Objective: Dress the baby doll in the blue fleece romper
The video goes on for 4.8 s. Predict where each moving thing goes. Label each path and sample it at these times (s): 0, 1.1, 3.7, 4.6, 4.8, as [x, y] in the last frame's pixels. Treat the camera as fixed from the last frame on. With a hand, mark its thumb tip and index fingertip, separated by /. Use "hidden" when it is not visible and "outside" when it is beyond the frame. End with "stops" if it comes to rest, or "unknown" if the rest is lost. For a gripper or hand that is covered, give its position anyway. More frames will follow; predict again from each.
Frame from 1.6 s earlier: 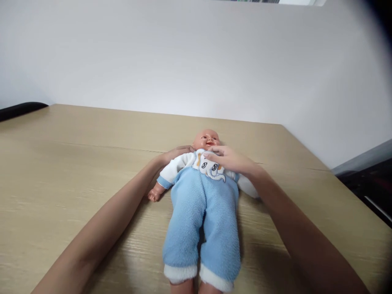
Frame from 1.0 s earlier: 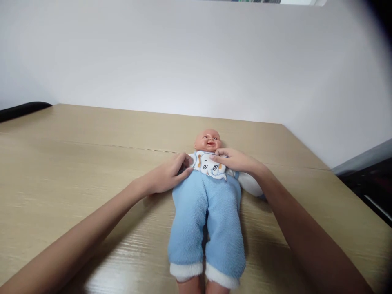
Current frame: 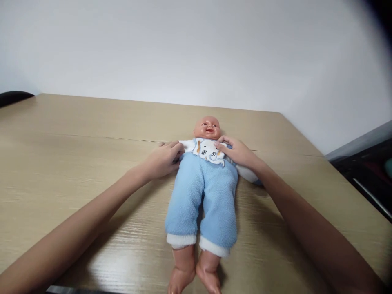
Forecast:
left hand: [180, 160]/[179, 157] [233, 153]/[232, 152] [219, 142]/[219, 135] [220, 141]/[222, 139] [222, 141]/[223, 139]
right hand: [214, 143]/[216, 148] [264, 161]/[267, 154] [241, 150]/[234, 154] [259, 165]/[260, 159] [255, 168]/[254, 161]

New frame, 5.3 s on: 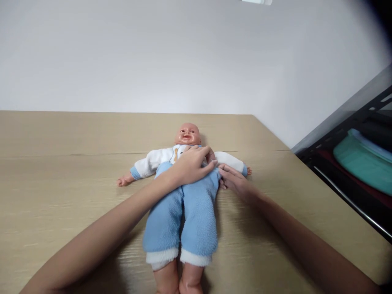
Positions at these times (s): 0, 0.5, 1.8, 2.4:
left hand: [216, 162]/[212, 163] [214, 163]/[210, 163] [217, 157]/[215, 156] [219, 163]/[220, 152]
right hand: [218, 170]/[219, 176] [213, 175]/[216, 180] [234, 172]/[232, 159] [239, 169]/[252, 153]

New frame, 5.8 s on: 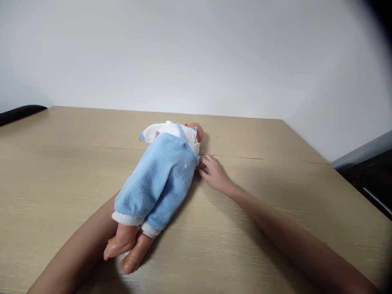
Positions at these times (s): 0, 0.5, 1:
right hand: [199, 168]/[197, 167] [219, 188]/[222, 192] [238, 193]/[249, 202]

